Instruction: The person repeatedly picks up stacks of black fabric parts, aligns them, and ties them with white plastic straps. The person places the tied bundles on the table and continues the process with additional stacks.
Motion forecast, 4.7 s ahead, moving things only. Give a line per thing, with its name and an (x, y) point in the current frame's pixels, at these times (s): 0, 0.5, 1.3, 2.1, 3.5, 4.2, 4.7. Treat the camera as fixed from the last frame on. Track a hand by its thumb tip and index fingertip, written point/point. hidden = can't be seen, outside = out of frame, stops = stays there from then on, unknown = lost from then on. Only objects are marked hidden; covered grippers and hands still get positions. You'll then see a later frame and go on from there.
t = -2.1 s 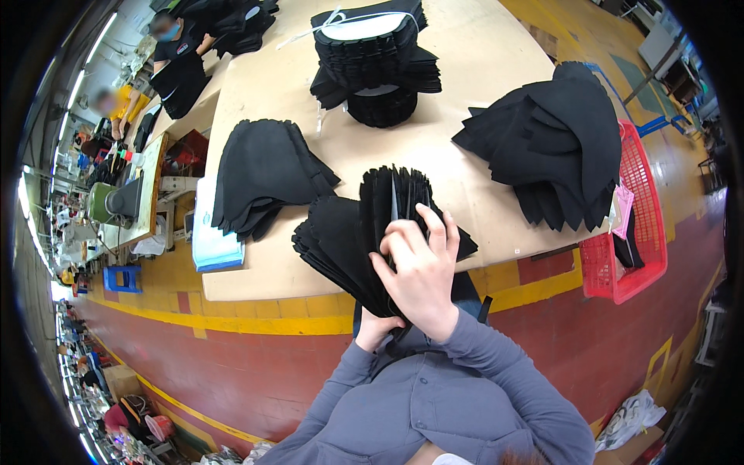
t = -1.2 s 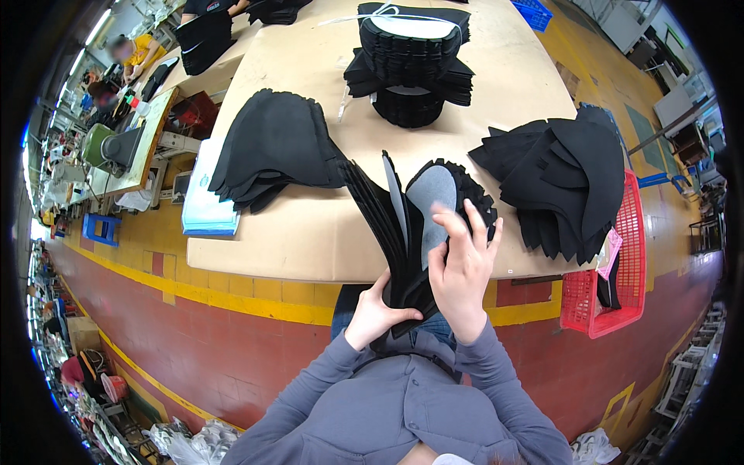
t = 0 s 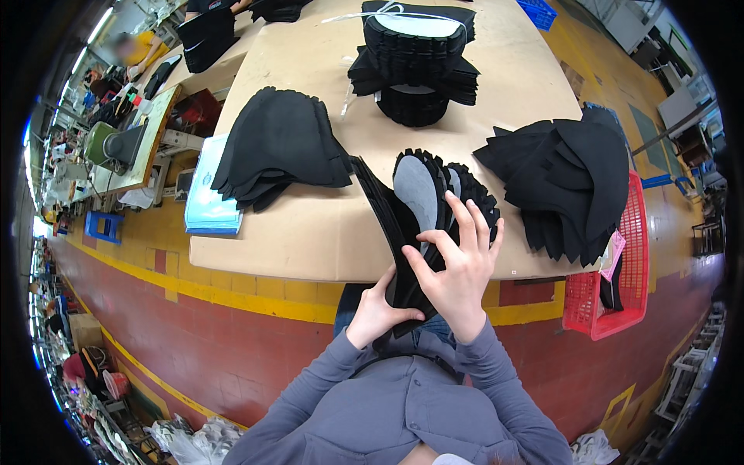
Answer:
stack of black fabric shoe parts: (424, 227) (425, 223) (447, 224) (465, 235) (397, 227) (424, 242) (445, 211)
few black fabric shoe parts: hidden hidden (404, 238) (287, 126) stops
left hand: (424, 318)/(395, 264) (430, 317)/(396, 259) (427, 317)/(399, 261) (245, 156)/(227, 129) (368, 259)/(349, 199) (353, 233)/(339, 202) (365, 213)/(361, 190)
right hand: (416, 250)/(427, 243) (412, 254)/(429, 240) (438, 274)/(479, 252) (484, 268)/(540, 242) (433, 253)/(483, 176) (428, 253)/(452, 214) (454, 219)/(473, 200)

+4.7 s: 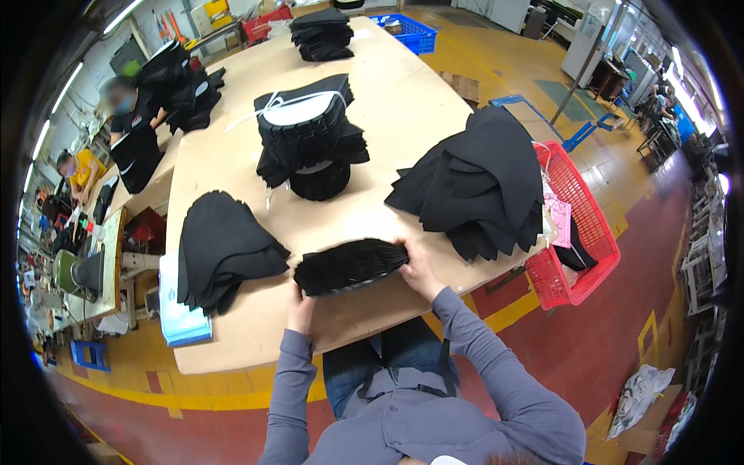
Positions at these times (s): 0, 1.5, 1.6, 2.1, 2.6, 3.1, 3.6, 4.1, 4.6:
stack of black fabric shoe parts: (351, 266) (355, 244) (342, 218) stops
thin stack of black fabric shoe parts: (494, 163) (494, 163) (494, 163) (487, 158) (384, 285) (385, 304) (342, 281) (352, 271) (351, 294)
left hand: (315, 287)/(306, 268) (310, 279)/(299, 274) (307, 292)/(298, 284) (361, 267)/(373, 243) (361, 297)/(352, 274) (359, 323)/(347, 294) (329, 306)/(286, 272) (320, 290)/(313, 278) (323, 304)/(317, 292)
right hand: (389, 265)/(400, 243) (485, 198)/(495, 151) (494, 195)/(497, 153) (514, 161)/(508, 130) (425, 280)/(438, 246) (412, 294)/(418, 268) (394, 275)/(404, 249) (407, 285)/(422, 256) (398, 217)/(409, 196)

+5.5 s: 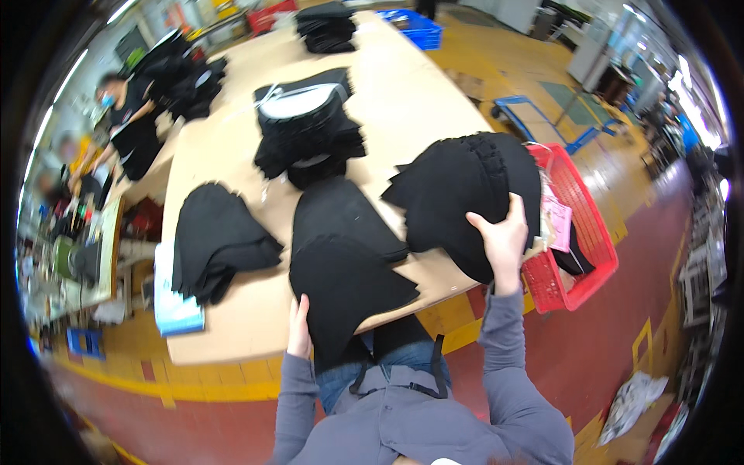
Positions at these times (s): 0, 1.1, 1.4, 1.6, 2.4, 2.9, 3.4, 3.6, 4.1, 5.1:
thin stack of black fabric shoe parts: (343, 291) (346, 307) hidden hidden hidden hidden hidden hidden hidden hidden
stack of black fabric shoe parts: (463, 207) (346, 283) (347, 279) (345, 282) (355, 267) (358, 265) (362, 266) (368, 280) (365, 254) (316, 291)
left hand: (304, 295)/(310, 285) (332, 332)/(293, 274) (340, 328)/(289, 267) (338, 319)/(301, 271) (322, 306)/(298, 277) (323, 293)/(302, 271) (341, 298)/(310, 275) (349, 310)/(317, 273) (346, 312)/(325, 267) (348, 341)/(339, 326)
right hand: (472, 214)/(503, 193) (387, 314)/(389, 246) (369, 304)/(382, 237) (371, 297)/(376, 244) (385, 288)/(404, 254) (385, 285)/(405, 250) (391, 287)/(411, 254) (400, 287)/(414, 250) (395, 274)/(404, 249) (371, 297)/(373, 281)

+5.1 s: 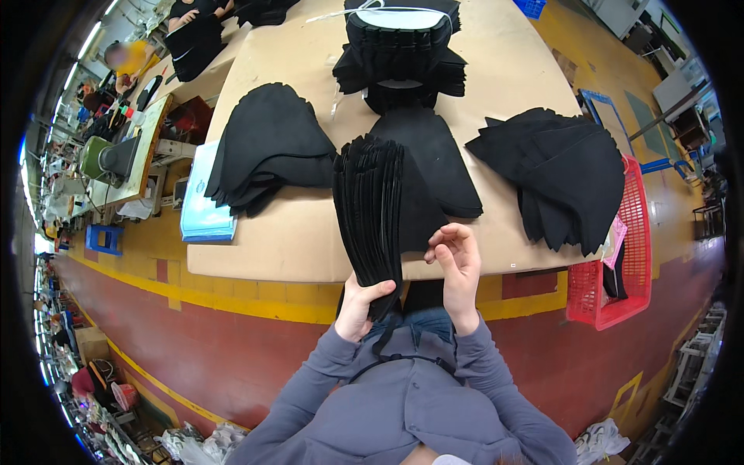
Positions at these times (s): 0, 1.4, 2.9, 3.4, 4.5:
stack of black fabric shoe parts: (370, 221) (393, 220) (404, 218) stops
right hand: (435, 245)/(442, 229) (422, 221)/(442, 197) (433, 225)/(429, 206) (413, 224)/(426, 202) (409, 225)/(415, 220)

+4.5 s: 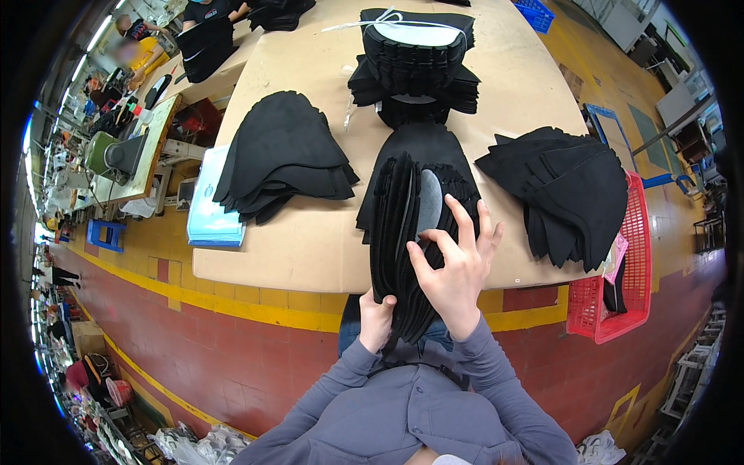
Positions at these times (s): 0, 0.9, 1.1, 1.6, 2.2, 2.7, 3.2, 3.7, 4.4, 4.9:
stack of black fabric shoe parts: (415, 238) (415, 237) (417, 236) (419, 235) (425, 235) (381, 220) (339, 279) (399, 226) (445, 237) (434, 234)
left hand: (390, 299)/(396, 276) (380, 285)/(396, 281) (386, 284)/(400, 285) (390, 287)/(402, 282) (364, 281)/(322, 260) (387, 272)/(358, 238) (280, 334)/(288, 301) (423, 313)/(401, 275) (405, 261)/(399, 216) (393, 266)/(383, 229)
right hand: (421, 245)/(427, 241) (409, 241)/(418, 239) (405, 244)/(421, 240) (406, 244)/(422, 236) (427, 250)/(452, 223) (432, 223)/(444, 193) (394, 200)/(403, 182) (419, 296)/(432, 259) (479, 267)/(497, 221) (460, 264)/(481, 234)

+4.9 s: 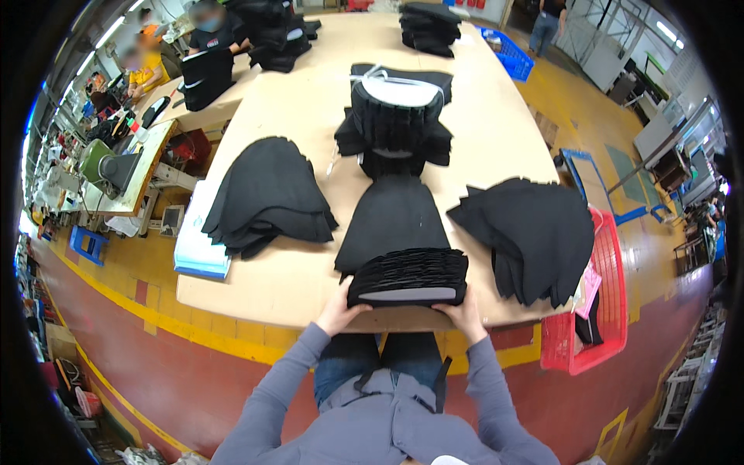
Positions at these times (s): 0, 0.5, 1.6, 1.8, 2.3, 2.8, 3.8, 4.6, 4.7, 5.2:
stack of black fabric shoe parts: (395, 217) (395, 217) (397, 291) (401, 290) (408, 281) (374, 292) (369, 291) (396, 289) stops
stack of black fabric shoe parts: (408, 278) (399, 221) (399, 312) (395, 310) (383, 270) (356, 291) (361, 291) (396, 289) stops
white plastic strap: hidden hidden hidden hidden hidden (573, 246) (571, 247) (643, 199) (540, 265) (368, 296)
left hand: (368, 306)/(361, 272) (366, 233)/(365, 234) (364, 297)/(353, 259) (362, 302)/(357, 263) (339, 301)/(347, 289) (333, 310)/(335, 308) (349, 301)/(350, 296) (407, 260)/(404, 216) (477, 299)/(489, 265) (228, 304)/(214, 294)
right hand: (432, 306)/(452, 279) (434, 231)/(444, 226) (428, 304)/(442, 271) (430, 303)/(446, 270) (427, 306)/(436, 291) (576, 249)/(576, 250) (563, 252)/(564, 249) (627, 237)/(625, 222) (491, 284)/(486, 276) (429, 326)/(428, 323)

